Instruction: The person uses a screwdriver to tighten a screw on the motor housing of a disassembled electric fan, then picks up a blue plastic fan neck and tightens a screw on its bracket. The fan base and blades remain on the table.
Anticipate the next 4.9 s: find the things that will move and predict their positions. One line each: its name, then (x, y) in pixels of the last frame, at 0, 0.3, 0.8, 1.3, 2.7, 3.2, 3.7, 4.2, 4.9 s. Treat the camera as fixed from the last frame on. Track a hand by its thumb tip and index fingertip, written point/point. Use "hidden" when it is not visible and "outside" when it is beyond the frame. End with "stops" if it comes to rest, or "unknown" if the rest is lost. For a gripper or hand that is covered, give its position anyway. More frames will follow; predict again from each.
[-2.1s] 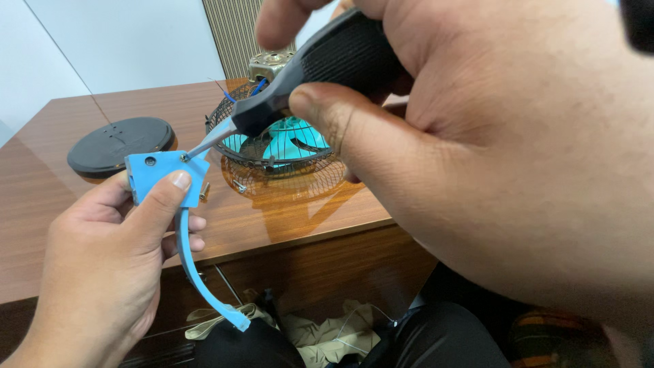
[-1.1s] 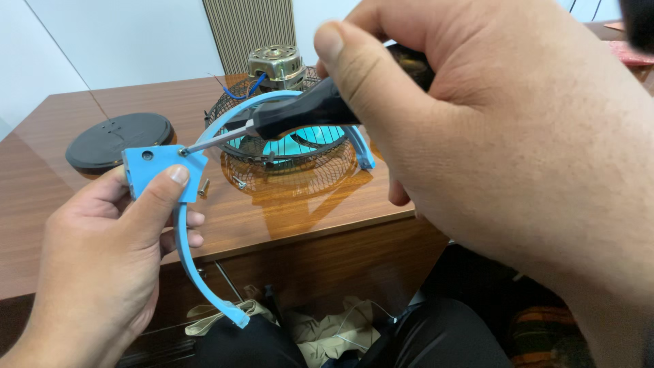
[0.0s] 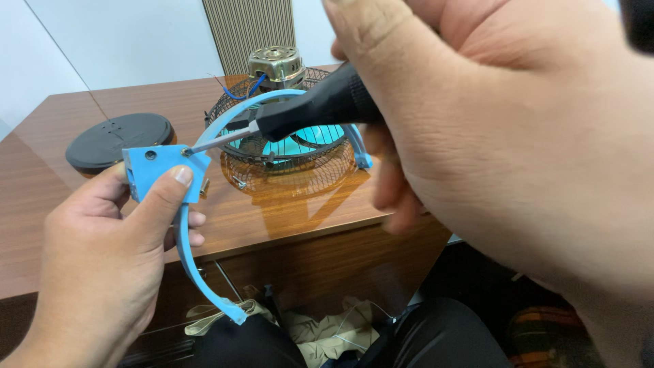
black-handled screwdriver: (312, 107) (314, 111) (302, 91) (308, 96) (298, 90) (316, 111) (296, 92) (306, 94) (298, 97)
right hand: outside/(339, 83) (344, 57)/(347, 79) (316, 119)/(272, 62) (321, 11)/(289, 19) (312, 71)/(319, 54) (345, 53)/(358, 83) (330, 122)/(287, 57) (315, 28)/(314, 37) (308, 93)/(312, 96)

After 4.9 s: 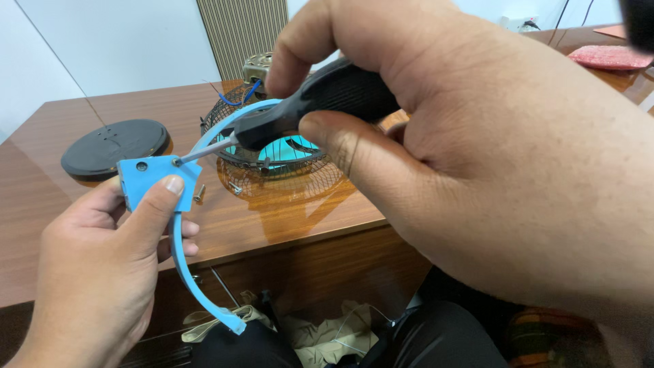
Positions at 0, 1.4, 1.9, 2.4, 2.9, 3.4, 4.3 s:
black-handled screwdriver: (291, 114) (305, 137) (292, 118) (276, 110) (312, 120) (298, 123) (275, 125)
right hand: (300, 112)/(305, 113) (343, 81)/(369, 133) (321, 114)/(322, 91) (268, 147)/(258, 110) (360, 7)/(344, 85) (320, 99)/(318, 101) (309, 151)/(240, 112)

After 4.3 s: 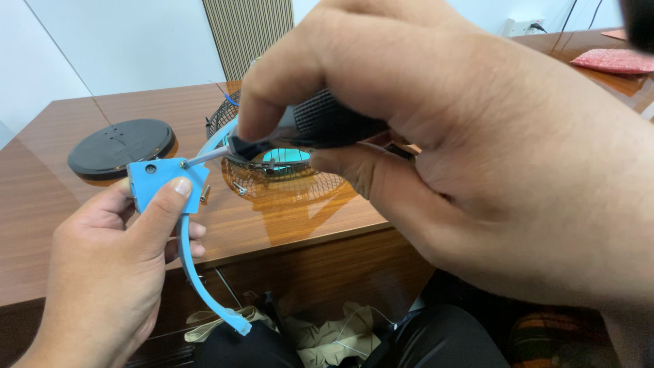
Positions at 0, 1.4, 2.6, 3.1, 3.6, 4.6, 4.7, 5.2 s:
black-handled screwdriver: (288, 128) (286, 97) (296, 106) (313, 117) (299, 122) (300, 115) (300, 105) (320, 128)
right hand: (321, 154)/(254, 113) (324, 131)/(278, 26) (312, 141)/(291, 50) (321, 58)/(325, 85) (321, 122)/(316, 95) (340, 154)/(277, 73) (315, 125)/(282, 30) (350, 51)/(337, 107)

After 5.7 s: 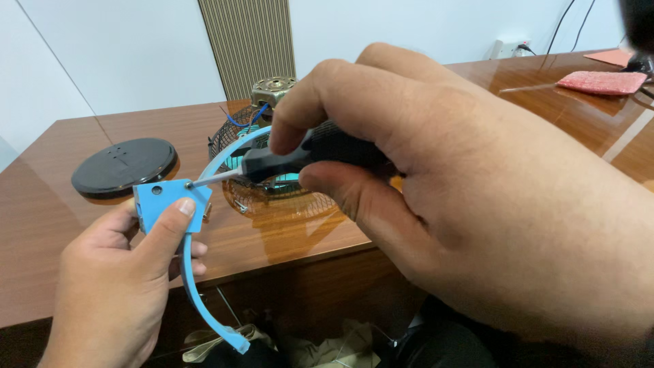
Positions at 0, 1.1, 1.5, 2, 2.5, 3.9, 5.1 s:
black-handled screwdriver: (292, 156) (307, 161) (314, 169) (293, 151) (311, 170) (293, 169) (286, 154)
right hand: (313, 182)/(291, 141) (325, 112)/(328, 127) (345, 149)/(349, 144) (326, 176)/(285, 119) (332, 124)/(330, 156) (311, 215)/(256, 150) (316, 185)/(262, 132)

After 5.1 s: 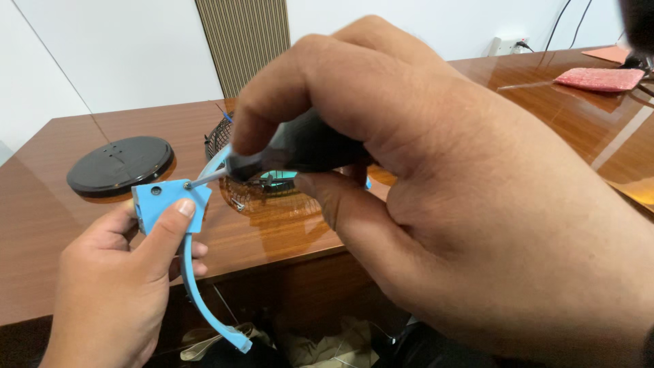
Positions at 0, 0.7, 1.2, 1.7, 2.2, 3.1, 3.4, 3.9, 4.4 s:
black-handled screwdriver: (283, 151) (308, 157) (292, 164) (289, 175) (313, 151) (294, 161) (293, 155) (307, 153) (318, 165)
right hand: (313, 183)/(257, 128) (334, 107)/(328, 153) (314, 175)/(298, 157) (315, 216)/(275, 210) (351, 54)/(320, 95) (323, 191)/(293, 152) (315, 189)/(284, 136) (338, 70)/(316, 119) (362, 95)/(342, 142)

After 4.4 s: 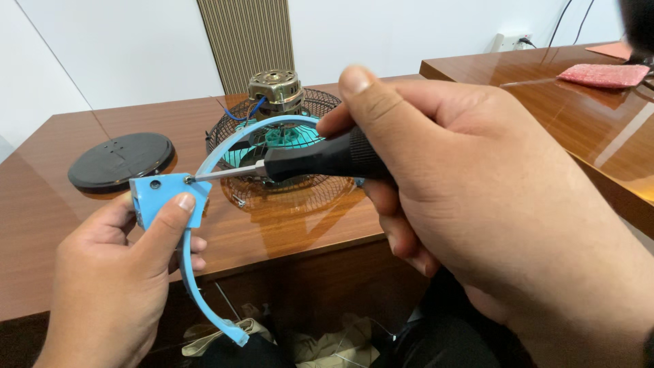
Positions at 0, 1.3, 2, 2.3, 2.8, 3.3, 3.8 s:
black-handled screwdriver: (317, 158) (297, 147) (304, 162) (321, 161) (331, 182) (309, 203) (249, 182)
blue plastic fan neck bracket: (180, 201) (181, 201) (181, 199) (186, 196) (157, 191) (130, 221) (51, 218)
small metal screw: (189, 180) (191, 179) (196, 178) (206, 183) (172, 186) (111, 275) outside
left hand: (184, 202)/(190, 200) (187, 202)/(190, 202) (186, 197)/(190, 197) (192, 194)/(193, 195) (164, 191)/(163, 180) (133, 225)/(131, 213) (54, 219)/(5, 203)
right hand: (361, 87)/(341, 136) (303, 95)/(293, 103) (319, 176)/(313, 142) (347, 197)/(320, 126) (378, 139)/(367, 159) (345, 247)/(309, 152) (308, 156)/(294, 148)

